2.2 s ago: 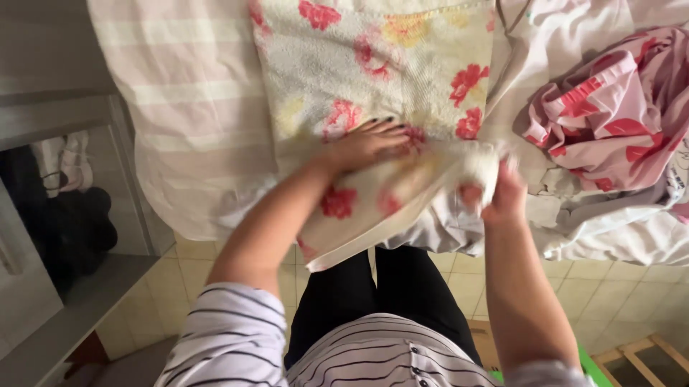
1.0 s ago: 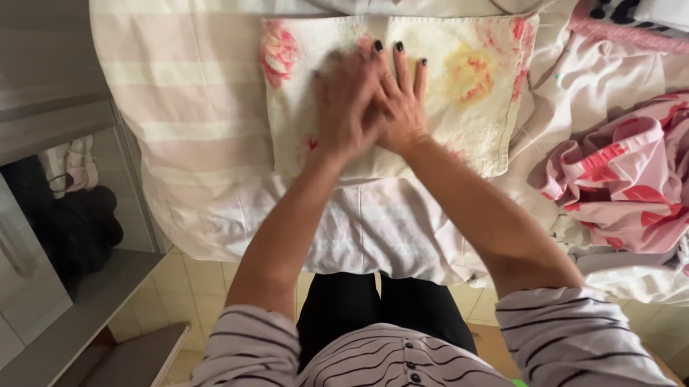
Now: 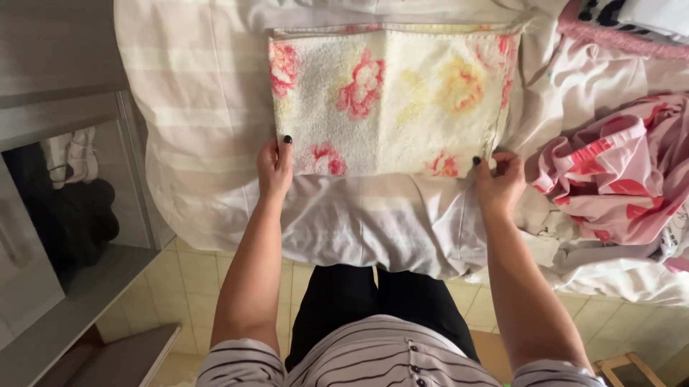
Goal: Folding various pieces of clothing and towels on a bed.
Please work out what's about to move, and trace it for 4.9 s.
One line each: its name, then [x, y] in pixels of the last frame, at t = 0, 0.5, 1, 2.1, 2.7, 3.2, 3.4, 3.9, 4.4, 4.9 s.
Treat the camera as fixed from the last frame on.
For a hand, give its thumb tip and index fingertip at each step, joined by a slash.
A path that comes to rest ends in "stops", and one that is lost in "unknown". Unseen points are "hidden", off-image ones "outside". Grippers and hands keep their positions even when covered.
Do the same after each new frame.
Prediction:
cream floral towel: [390, 102] [405, 81] [402, 56] [379, 87] [383, 70] [410, 58] [421, 80] outside hidden hidden
left hand: [291, 140]/[291, 152] [302, 53]/[303, 51] [325, 70]/[320, 46] [275, 47]/[281, 56] [334, 83]/[326, 48] [367, 123]/[358, 78] [316, 116]/[280, 89] [337, 3]/outside outside outside
right hand: [480, 159]/[498, 157] [354, 144]/[359, 97] [340, 108]/[367, 56] [293, 150]/[302, 102] [333, 114]/[339, 65] [394, 138]/[409, 95] [442, 123]/[499, 91] [528, 109]/[533, 104] outside outside

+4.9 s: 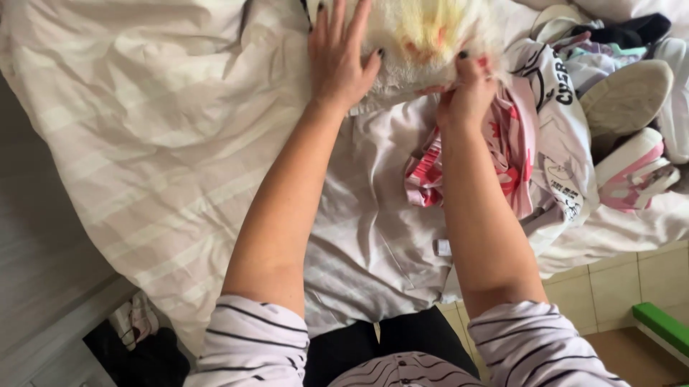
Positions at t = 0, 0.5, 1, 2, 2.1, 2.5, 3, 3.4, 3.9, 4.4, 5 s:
cream floral towel: [404, 38] [445, 113] stops
pink leggings with red birds: [501, 151] [473, 137] [511, 292] hidden hidden hidden hidden outside [148, 336] outside outside
left hand: [378, 51]/outside [444, 138]/[444, 105] [448, 280]/[466, 263] unknown
right hand: [461, 62]/[466, 59] [419, 180]/[465, 136] [448, 238]/[452, 173] unknown

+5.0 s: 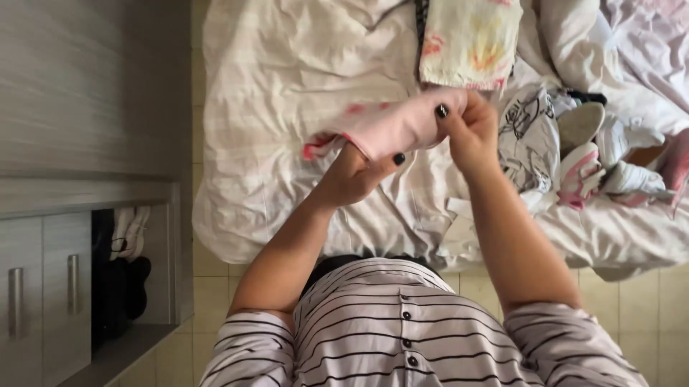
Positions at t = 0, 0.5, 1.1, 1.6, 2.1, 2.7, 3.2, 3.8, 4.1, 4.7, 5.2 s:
pink leggings with red birds: [388, 127] [336, 185] [326, 195] [326, 186] [315, 167] [345, 195] [343, 133] [315, 195] [325, 199] [359, 198] [358, 204]
left hand: [391, 163]/[386, 160] [286, 190]/[284, 187] [386, 229]/[378, 207] [357, 202]/[359, 209] [347, 184]/[335, 194] [341, 155]/[343, 146] [320, 51]/[334, 26] [155, 178]/[152, 172] [189, 208]/[187, 206] [215, 198]/[218, 205] [219, 198]/[222, 205]
right hand: [435, 113]/[441, 111] [385, 155]/[384, 135] [400, 217]/[404, 214] [393, 208]/[399, 203] [362, 179]/[344, 189] [330, 174]/[333, 144] [364, 205]/[359, 185] [447, 191]/[447, 180] [451, 184]/[461, 176] [491, 183]/[504, 176] [372, 233]/[371, 225]

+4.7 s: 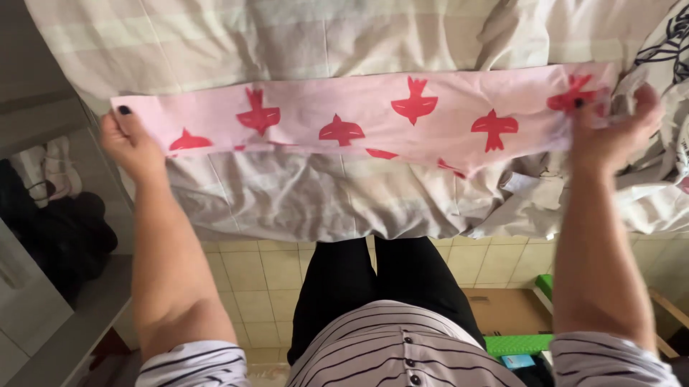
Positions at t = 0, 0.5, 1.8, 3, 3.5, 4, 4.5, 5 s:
pink leggings with red birds: [371, 116] [367, 121] [421, 114] [324, 112] [321, 112] [319, 113] [319, 108] [320, 105]
left hand: [121, 110]/[133, 120] [128, 111]/[139, 122] [259, 102]/[263, 109] [406, 181]/[387, 159] [289, 94]/[250, 79] [261, 96]/[247, 95] [253, 75]/[240, 77] [282, 112]/[280, 110]
right hand: [592, 92]/[628, 89] [384, 163]/[383, 149] [453, 126]/[479, 109] [391, 114]/[402, 96] [360, 92]/[360, 55] [377, 122]/[358, 97] [375, 84]/[382, 70] [365, 88]/[365, 71]

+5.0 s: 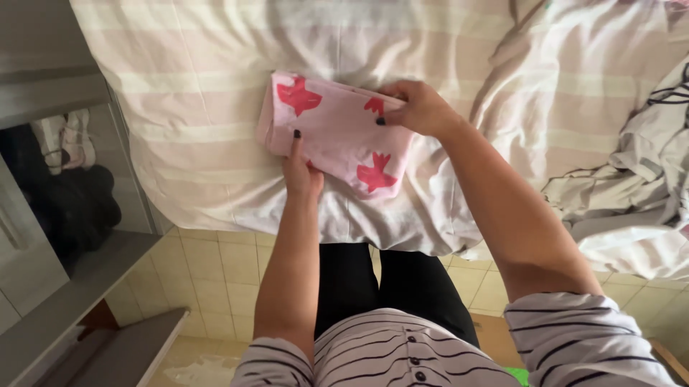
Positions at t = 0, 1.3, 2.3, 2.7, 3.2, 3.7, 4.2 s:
pink leggings with red birds: [339, 131] outside stops
white shirt with cherry print: [659, 129] [659, 129] [659, 129] outside outside [658, 209] [353, 334]
off-white cartoon print garment: [608, 202] [608, 202] [601, 190] [642, 229] outside [630, 234] [630, 234]
left hand: [301, 134]/[299, 129] [502, 90]/[493, 75] [575, 217]/[577, 194] [619, 287]/[658, 225] outside [529, 132]/[592, 74] [1, 282]/[17, 252]
right hand: [386, 123]/[389, 105] [659, 133]/outside [645, 211]/[674, 211] outside outside [610, 237]/outside [516, 309]/[499, 288]

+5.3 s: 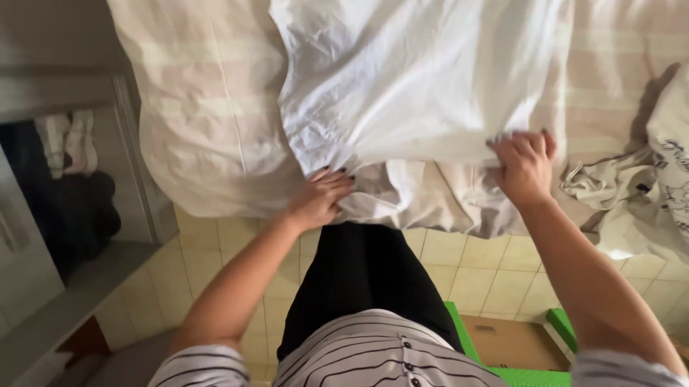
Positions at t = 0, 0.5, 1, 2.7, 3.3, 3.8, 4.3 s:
white shirt with cherry print: [420, 81] [400, 81] [411, 92] outside [411, 47] [260, 20] hidden
left hand: [337, 204]/[351, 193] [285, 141]/[285, 125] [277, 172]/[270, 161] [238, 2]/[236, 2] [250, 105]/[257, 100] [115, 251]/[65, 181] [440, 229]/[431, 184]
right hand: [496, 166]/[489, 146] [514, 112]/[511, 113] [472, 189]/[470, 180] [615, 9]/[598, 6] [579, 77]/[582, 60] outside unknown

